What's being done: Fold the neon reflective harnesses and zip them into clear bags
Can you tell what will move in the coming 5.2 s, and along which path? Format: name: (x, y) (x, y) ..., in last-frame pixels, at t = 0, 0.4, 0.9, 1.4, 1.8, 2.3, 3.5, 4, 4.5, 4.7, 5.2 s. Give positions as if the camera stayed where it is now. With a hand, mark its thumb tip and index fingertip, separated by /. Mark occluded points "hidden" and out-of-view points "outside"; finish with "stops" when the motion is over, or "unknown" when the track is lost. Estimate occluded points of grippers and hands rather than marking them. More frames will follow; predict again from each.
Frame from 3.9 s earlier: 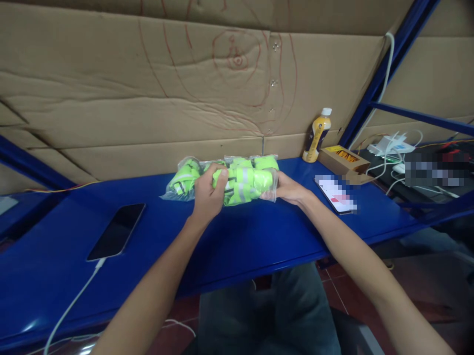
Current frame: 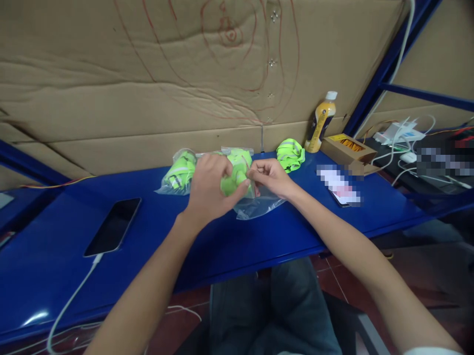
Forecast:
neon reflective harness: (233, 179) (236, 182) (233, 186) (227, 177) (236, 165) (238, 167) (276, 138) (270, 159) stops
clear zip bag: (238, 180) (242, 184) (234, 189) (233, 176) (234, 168) (237, 169) (175, 136) (217, 152) (264, 197) (254, 201) (247, 201)
left hand: (248, 183)/(233, 180) (233, 183)/(229, 194) (243, 178)/(237, 190) (206, 161)/(216, 157) (220, 160)/(219, 166) (218, 162)/(213, 176) (148, 150)/(169, 160) (192, 155)/(181, 137) (234, 188)/(233, 172) (235, 191)/(235, 181) (233, 182)/(227, 170)
right hand: (242, 176)/(255, 182) (243, 177)/(255, 181) (250, 193)/(238, 184) (239, 181)/(249, 181) (245, 180)/(249, 162) (245, 175)/(249, 166) (279, 142)/(281, 142) (283, 170)/(267, 152) (280, 145)/(275, 148) (260, 194)/(265, 172) (251, 195)/(257, 180)

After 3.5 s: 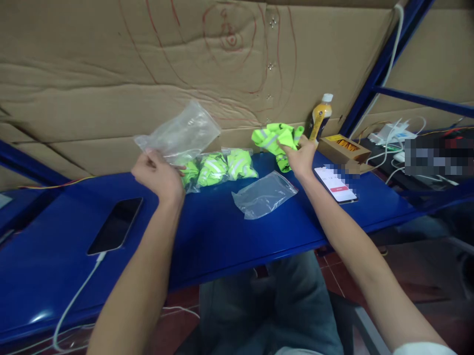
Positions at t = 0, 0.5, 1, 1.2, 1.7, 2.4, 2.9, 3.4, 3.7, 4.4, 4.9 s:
neon reflective harness: (276, 138) (270, 159) (264, 153) stops
clear zip bag: (180, 135) (221, 151) (266, 193) (257, 196) (250, 196) (250, 195) (252, 199) (248, 205) stops
neon reflective harness: (240, 165) (240, 165) (240, 165) (240, 165) (240, 165) (240, 165) (240, 165) (240, 165) (236, 160) (226, 159) (233, 169)
clear zip bag: (240, 163) (240, 163) (240, 163) (240, 163) (240, 163) (240, 163) (240, 163) (240, 163) (233, 157) (228, 150) (239, 162)
left hand: (152, 149)/(172, 159) (195, 154)/(184, 137) (235, 187)/(234, 171) (235, 189)/(236, 179) (235, 180)/(228, 169) (253, 203)/(249, 182) (249, 207)/(253, 189) (247, 203)/(253, 187) (254, 206)/(256, 189) (232, 165)/(217, 150) (235, 169)/(229, 173)
right hand: (278, 142)/(280, 142) (282, 170)/(267, 152) (280, 145)/(274, 148) (260, 192)/(265, 171) (251, 193)/(257, 178) (253, 216)/(252, 189) (255, 213)/(257, 186) (243, 177)/(240, 153) (241, 173)/(236, 152) (248, 159)/(250, 145) (242, 169)/(252, 174)

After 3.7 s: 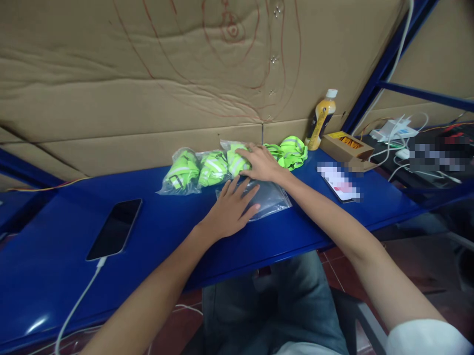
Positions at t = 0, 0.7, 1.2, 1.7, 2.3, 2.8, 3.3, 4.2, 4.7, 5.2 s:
neon reflective harness: (238, 159) (231, 160) (237, 171) (238, 169) (234, 173) (237, 171) (236, 173) (228, 164) (240, 162) (244, 153)
clear zip bag: (236, 157) (238, 154) (249, 166) (250, 169) (235, 175) (245, 174) (240, 171) (248, 174) (249, 170) (211, 154)
left hand: (257, 206)/(258, 188) (234, 164)/(218, 149) (237, 169)/(232, 173) (252, 180)/(242, 189) (249, 180)/(243, 190) (245, 179)/(245, 191) (222, 173)/(223, 183) (223, 170)/(216, 148) (227, 161)/(222, 159) (188, 146)/(190, 157)
right hand: (242, 172)/(236, 150) (251, 158)/(252, 144) (245, 168)/(255, 173) (246, 179)/(251, 182) (245, 184)/(248, 182) (243, 183)/(248, 182) (255, 169)/(262, 170) (236, 173)/(238, 166) (244, 172)/(244, 163) (255, 159)/(257, 155)

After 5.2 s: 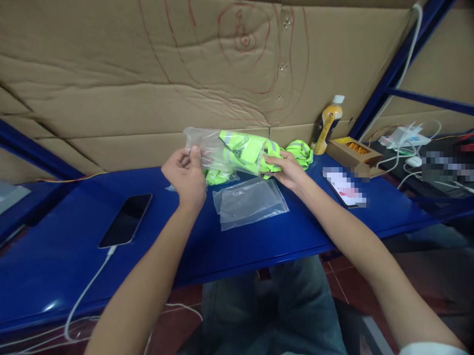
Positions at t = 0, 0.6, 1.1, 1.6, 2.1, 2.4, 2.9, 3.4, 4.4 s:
neon reflective harness: (250, 154) (290, 150) (291, 146) stops
clear zip bag: (221, 151) (221, 150) (234, 150) (254, 183) (255, 201) (249, 204) (248, 210) (253, 210) (255, 209)
neon reflective harness: (218, 177) (218, 177) (218, 177) (218, 177) (218, 177) (218, 177) (218, 177) (218, 177) (218, 164)
clear zip bag: (219, 177) (219, 177) (219, 177) (219, 177) (219, 177) (219, 177) (219, 177) (219, 177) (218, 162)
left hand: (199, 145)/(200, 156) (198, 153)/(194, 137) (208, 151)/(202, 152) (215, 152)/(204, 171) (256, 197)/(254, 189) (252, 193)/(250, 180) (253, 196)/(254, 193) (252, 192)/(252, 190) (248, 189)/(249, 187)
right hand: (261, 160)/(263, 156) (298, 159)/(293, 147) (273, 158)/(274, 132) (268, 164)/(275, 159) (257, 180)/(259, 173) (252, 212)/(250, 185) (256, 205)/(256, 199) (258, 189)/(259, 191) (222, 164)/(233, 158)

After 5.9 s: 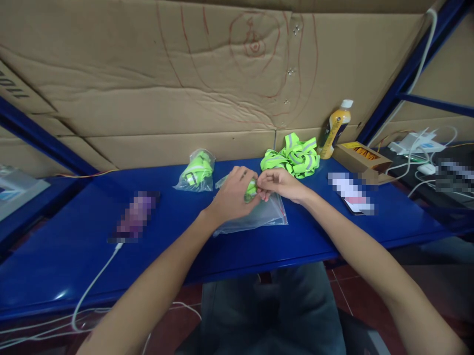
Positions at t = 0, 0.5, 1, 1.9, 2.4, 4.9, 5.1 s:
neon reflective harness: (250, 187) (251, 180) (252, 174) (245, 176) (246, 177) (280, 147) (298, 122)
clear zip bag: (251, 187) (253, 180) (254, 175) (248, 175) (252, 176) (196, 138) (179, 121)
left hand: (261, 192)/(258, 184) (250, 185)/(252, 191) (259, 183)/(255, 187) (246, 180)/(249, 184) (247, 181)/(249, 185) (154, 135)/(174, 147) (161, 139)/(170, 129)
right hand: (255, 184)/(259, 186) (257, 177)/(267, 181) (251, 173)/(259, 187) (249, 184)/(253, 187) (250, 183)/(256, 188) (290, 146)/(292, 150) (300, 128)/(301, 134)

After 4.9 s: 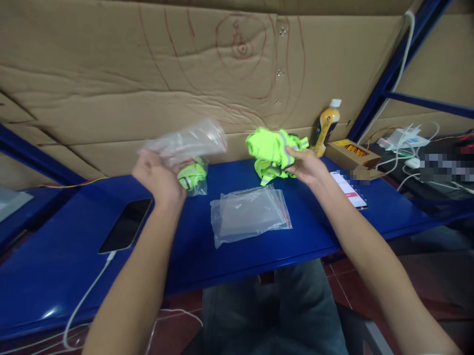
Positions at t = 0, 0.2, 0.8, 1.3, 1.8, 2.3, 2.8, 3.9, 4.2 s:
neon reflective harness: (273, 148) (289, 123) (248, 165) (242, 165) stops
clear zip bag: (187, 144) (165, 129) (214, 163) (221, 180) stops
neon reflective harness: (193, 176) (193, 176) (193, 176) (193, 176) (180, 163) hidden (246, 164) (233, 177) (235, 184)
clear zip bag: (193, 177) (193, 177) (193, 177) (193, 177) (180, 161) (237, 147) (246, 164) (235, 177) (235, 185)
left hand: (143, 142)/(165, 152) (151, 146)/(160, 135) (223, 179)/(229, 161) (210, 168)/(198, 162) (186, 168)/(169, 164) (221, 168)/(213, 141) (220, 177)/(225, 157) (216, 171)/(217, 177) (226, 172)/(230, 180)
right hand: (282, 147)/(285, 151) (291, 129)/(293, 134) (256, 179)/(244, 158) (251, 179)/(249, 169) (246, 221)/(244, 201) (259, 158)/(258, 163) (260, 177)/(257, 159) (247, 185)/(250, 173) (242, 201)/(242, 180)

